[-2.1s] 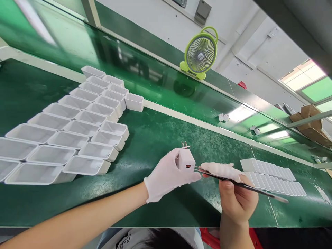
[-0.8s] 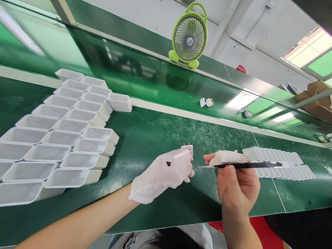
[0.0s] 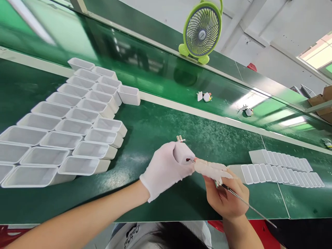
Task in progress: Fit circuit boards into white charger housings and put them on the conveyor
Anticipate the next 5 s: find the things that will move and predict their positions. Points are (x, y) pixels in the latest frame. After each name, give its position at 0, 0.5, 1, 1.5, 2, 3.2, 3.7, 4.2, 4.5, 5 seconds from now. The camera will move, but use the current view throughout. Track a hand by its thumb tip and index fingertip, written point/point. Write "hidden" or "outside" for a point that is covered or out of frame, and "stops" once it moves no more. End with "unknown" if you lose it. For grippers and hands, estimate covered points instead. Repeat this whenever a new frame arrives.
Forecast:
black metal tweezers: (236, 196) (231, 192) (225, 189) (219, 202) (221, 202) (215, 196) (220, 182) (225, 170) (224, 180) (213, 176)
white charger with loose plug cover: (184, 154) (185, 152) (185, 150) (184, 149) (185, 150) (186, 154) (188, 154) (197, 176) (200, 168) (191, 167)
left hand: (192, 165)/(182, 160) (192, 164)/(185, 159) (189, 160)/(182, 158) (188, 159)/(181, 156) (186, 161)/(181, 157) (193, 163)/(184, 160) (200, 169)/(190, 152) (199, 219)/(209, 164) (200, 179)/(206, 164) (198, 187)/(199, 147)
right hand: (207, 171)/(205, 179) (202, 168)/(206, 177) (200, 163)/(203, 178) (205, 176)/(194, 185) (207, 177)/(195, 188) (202, 175)/(195, 178) unknown

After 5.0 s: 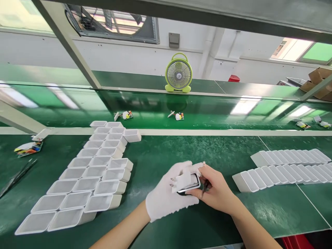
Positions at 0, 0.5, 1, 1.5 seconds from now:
white charger housing: (120, 165) (120, 165) (147, 159) (170, 154)
circuit board with wired plug cover: (179, 116) (179, 116) (161, 113) (186, 148)
right hand: (188, 188)/(195, 186) (183, 125)/(181, 118) (166, 117)/(167, 113) (199, 156)/(191, 143)

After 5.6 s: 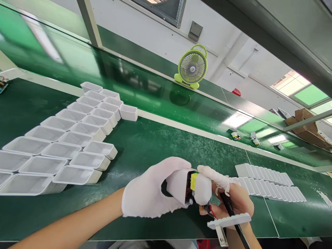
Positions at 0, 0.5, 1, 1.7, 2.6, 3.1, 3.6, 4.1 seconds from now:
black metal tweezers: (232, 213) (233, 220) (224, 216) (219, 219) (211, 175) (200, 178) (195, 172) (193, 176)
white charger housing: (179, 185) (179, 187) (179, 188) (190, 210) (165, 152) stops
circuit board with wired plug cover: (200, 189) (200, 190) (194, 190) (186, 218) hidden hidden hidden hidden
left hand: (185, 202)/(190, 166) (186, 202)/(189, 167) (188, 207)/(195, 171) (184, 191)/(189, 199) (179, 159)/(168, 160) (174, 161)/(171, 159) (174, 159)/(172, 160) (176, 159)/(168, 160)
right hand: (201, 201)/(212, 197) (206, 203)/(209, 198) (195, 206)/(196, 178) (183, 237)/(188, 185) (186, 165)/(182, 167) (182, 163)/(179, 173) (179, 161)/(174, 166) (180, 164)/(173, 172)

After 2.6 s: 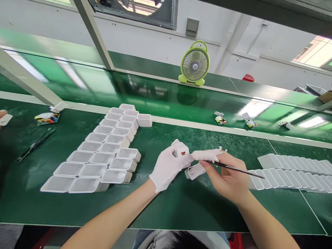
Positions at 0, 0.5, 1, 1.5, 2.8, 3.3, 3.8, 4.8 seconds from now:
black metal tweezers: (228, 167) (217, 170) (212, 165) (210, 168) (211, 110) (213, 117) (209, 129) (229, 148)
white charger housing: (181, 150) (181, 151) (180, 151) (180, 151) (203, 110) stops
white charger housing: (129, 154) (129, 154) (129, 154) (129, 154) hidden hidden hidden (191, 164)
circuit board with wired plug cover: (251, 124) (251, 124) (251, 124) (251, 124) hidden (211, 119) (208, 130) (210, 147)
left hand: (195, 155)/(185, 157) (191, 157)/(188, 156) (190, 156)/(188, 157) (192, 155)/(185, 157) (141, 146)/(146, 139) (140, 151)/(143, 145) (149, 157)/(158, 148) (194, 169)/(192, 148)
right hand: (202, 159)/(198, 162) (198, 158)/(197, 167) (195, 156)/(191, 161) (196, 158)/(191, 166) (209, 115)/(212, 112) (211, 123)/(212, 117) (209, 132)/(210, 127) unknown

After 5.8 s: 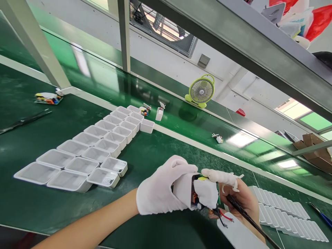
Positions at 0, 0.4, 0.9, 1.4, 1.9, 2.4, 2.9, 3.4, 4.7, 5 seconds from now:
black metal tweezers: (249, 219) (244, 221) (243, 221) (243, 221) (238, 216) (236, 215) (237, 223) (236, 226) (216, 221) (229, 173)
white charger housing: (185, 190) (185, 191) (184, 192) (184, 193) (184, 191) (184, 192) (183, 196) (185, 197) (194, 209) (189, 197)
circuit board with wired plug cover: (206, 193) (205, 194) (205, 195) (205, 197) (204, 194) (203, 195) (202, 201) (200, 201) (194, 216) hidden
left hand: (190, 194)/(198, 169) (193, 201)/(198, 170) (193, 200)/(198, 170) (190, 195)/(198, 172) (190, 197)/(197, 171) (191, 194)/(196, 171) (192, 202)/(198, 174) (193, 202)/(198, 176) (196, 195)/(198, 204) unknown
right hand: (210, 210)/(218, 196) (208, 207)/(224, 202) (208, 207)/(208, 177) (210, 205)/(212, 193) (208, 204)/(210, 183) (215, 201)/(222, 206) (214, 210)/(208, 191) (216, 211)/(209, 187) (188, 217)/(193, 192) (213, 177)/(209, 181)

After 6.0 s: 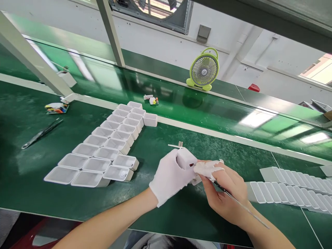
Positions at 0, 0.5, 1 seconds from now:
black metal tweezers: (231, 196) (288, 180) (227, 182)
white charger housing: (187, 160) (189, 160) (202, 175)
left hand: (196, 168)/(190, 164) (205, 172)/(192, 159) (207, 198)/(204, 156)
right hand: (204, 175)/(196, 176) (231, 166)/(228, 165) (201, 183)/(210, 179)

